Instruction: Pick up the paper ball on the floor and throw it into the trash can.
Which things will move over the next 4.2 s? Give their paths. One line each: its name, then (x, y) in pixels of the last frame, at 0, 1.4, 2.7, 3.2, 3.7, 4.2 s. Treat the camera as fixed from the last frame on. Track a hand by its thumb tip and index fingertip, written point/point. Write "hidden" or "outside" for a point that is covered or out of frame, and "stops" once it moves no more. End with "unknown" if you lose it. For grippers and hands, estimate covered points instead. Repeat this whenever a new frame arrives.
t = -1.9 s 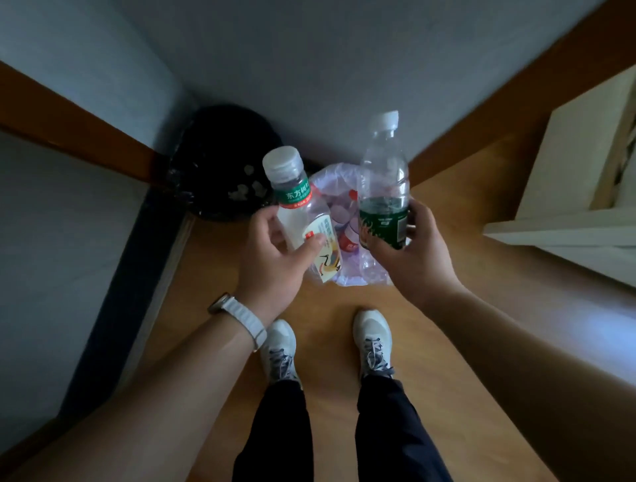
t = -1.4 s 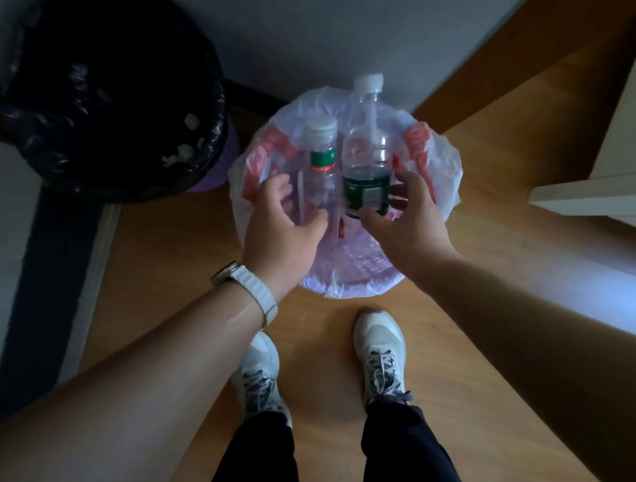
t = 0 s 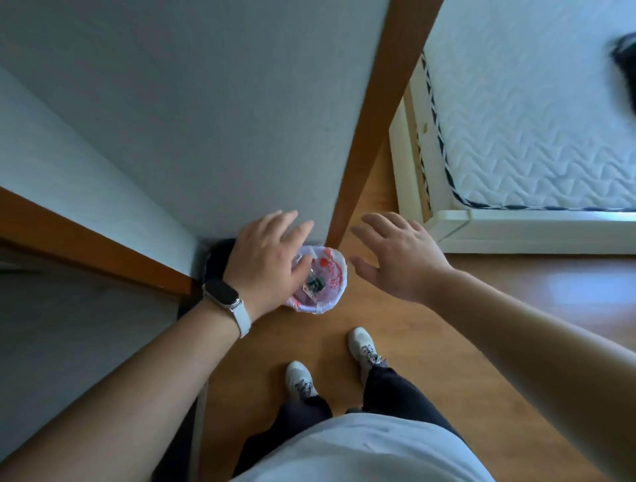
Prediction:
left hand: (306, 255)/(303, 224) outside outside outside outside outside
right hand: (353, 257)/(356, 231) outside outside outside outside outside

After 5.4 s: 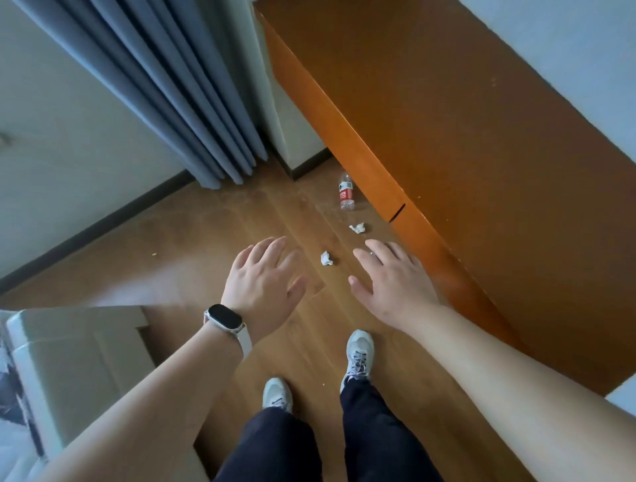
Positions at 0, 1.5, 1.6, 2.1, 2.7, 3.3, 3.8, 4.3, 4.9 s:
crumpled white paper ball: (326, 258) (329, 262) (327, 261) (311, 245) (262, 207) (280, 131) (327, 48) (441, 228) hidden
crumpled white paper ball: (358, 229) (354, 232) (353, 233) (338, 230) (304, 188) (384, 103) (469, 91) outside hidden
left hand: (299, 281)/(296, 255) (328, 260)/(329, 256) (326, 260)/(328, 256) (310, 244)/(311, 238) (261, 211)/(262, 197) (278, 134)/(281, 114) (317, 49)/(341, 27) (417, 229)/(467, 222) unknown
right hand: (355, 277)/(359, 254) (357, 236)/(357, 231) (358, 236)/(356, 232) (340, 233)/(341, 229) (304, 197)/(306, 190) (373, 117)/(381, 102) (441, 99)/(466, 91) outside unknown

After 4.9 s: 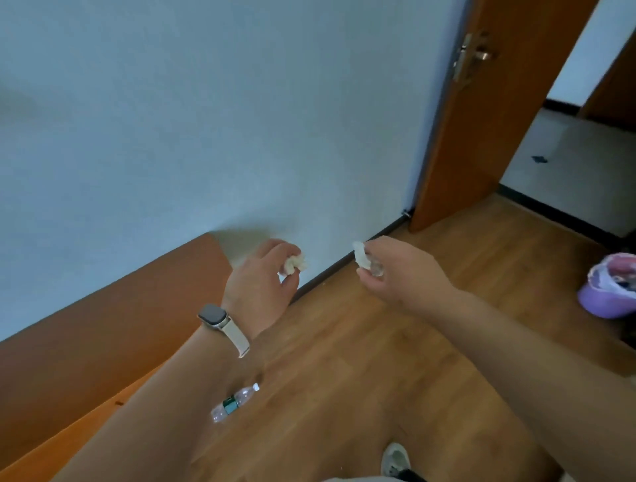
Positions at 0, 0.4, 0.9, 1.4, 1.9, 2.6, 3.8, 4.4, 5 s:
crumpled white paper ball: (293, 264) (450, 219) (493, 183) (471, 126) (513, 115) (611, 101) outside outside outside
crumpled white paper ball: (365, 258) (506, 226) (557, 206) (520, 151) (553, 140) outside outside outside outside
left hand: (290, 273)/(299, 257) (440, 224)/(454, 217) (488, 189)/(497, 180) (468, 130)/(476, 124) (512, 118)/(521, 113) (610, 104)/(619, 100) outside outside outside
right hand: (358, 269)/(363, 257) (506, 229)/(512, 226) (553, 204)/(562, 206) (509, 146)/(518, 147) (544, 135)/(552, 136) outside outside outside outside

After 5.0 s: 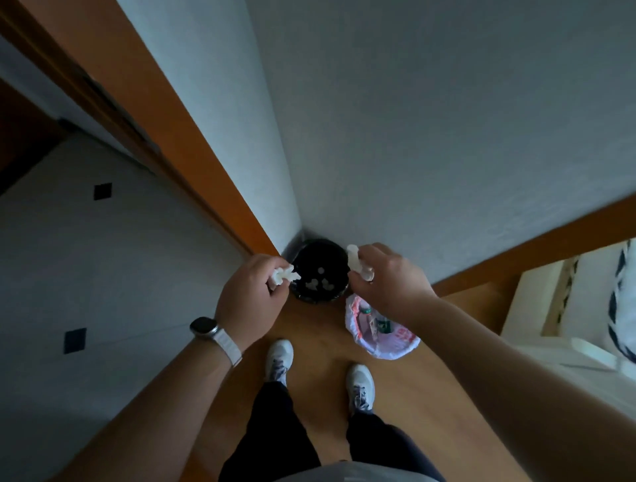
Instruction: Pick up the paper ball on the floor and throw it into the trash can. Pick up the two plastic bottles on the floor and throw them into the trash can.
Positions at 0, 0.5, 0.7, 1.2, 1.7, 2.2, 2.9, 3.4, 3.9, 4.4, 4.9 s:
crumpled white paper ball: (284, 275) (288, 273) (294, 276) (306, 278) (308, 269) hidden hidden hidden hidden hidden hidden
crumpled white paper ball: (358, 262) (326, 281) (328, 281) (325, 286) (315, 271) hidden hidden hidden hidden hidden hidden
left hand: (284, 280)/(287, 267) (289, 275)/(292, 268) (294, 278)/(296, 271) (304, 282)/(304, 271) (301, 275)/(304, 262) (292, 243)/(300, 224) (492, 307)/(516, 273) outside unknown
right hand: (351, 272)/(357, 260) (323, 285)/(326, 278) (326, 285)/(330, 277) (323, 290)/(326, 282) (326, 279)/(335, 273) (327, 249)/(343, 239) (627, 414)/outside unknown

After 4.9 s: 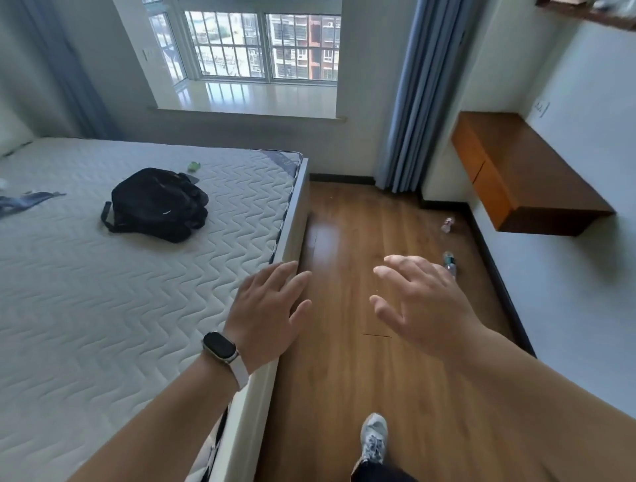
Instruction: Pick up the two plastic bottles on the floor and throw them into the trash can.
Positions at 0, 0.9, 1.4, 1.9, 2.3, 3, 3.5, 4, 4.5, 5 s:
left hand: (304, 302)/(303, 279) (404, 167)/(403, 157) (405, 145)/(407, 138) (383, 111)/(387, 105) (401, 109)/(406, 107) (452, 104)/(457, 103) (466, 111)/(471, 113) (454, 136)/(461, 138) (435, 189)/(442, 192) (436, 220)/(443, 219)
right hand: (376, 298)/(380, 276) (449, 168)/(451, 167) (447, 147)/(453, 148) (412, 112)/(419, 115) (426, 114)/(433, 119) (474, 112)/(479, 118) (477, 123)/(483, 130) (462, 142)/(468, 148) (441, 197)/(447, 202) (443, 235)/(452, 238)

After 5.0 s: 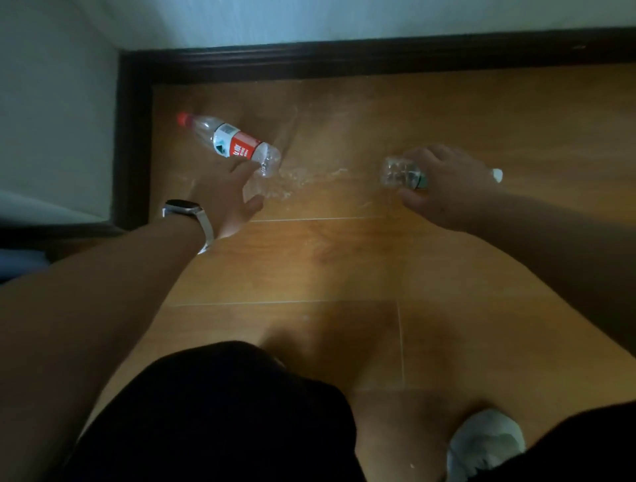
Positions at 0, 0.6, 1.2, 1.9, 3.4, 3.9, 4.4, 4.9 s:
clear water bottle with red label: (232, 141) (233, 142) (259, 182) (354, 158) hidden hidden hidden hidden
clear water bottle with green label: (422, 175) (426, 170) (413, 192) (632, 189) hidden hidden hidden hidden
left hand: (263, 198)/(255, 165) (251, 171)/(258, 139) (273, 203)/(268, 172) (375, 244)/(343, 115) unknown
right hand: (401, 188)/(407, 152) (392, 194)/(400, 157) (389, 208)/(394, 177) (603, 259)/(611, 119) unknown

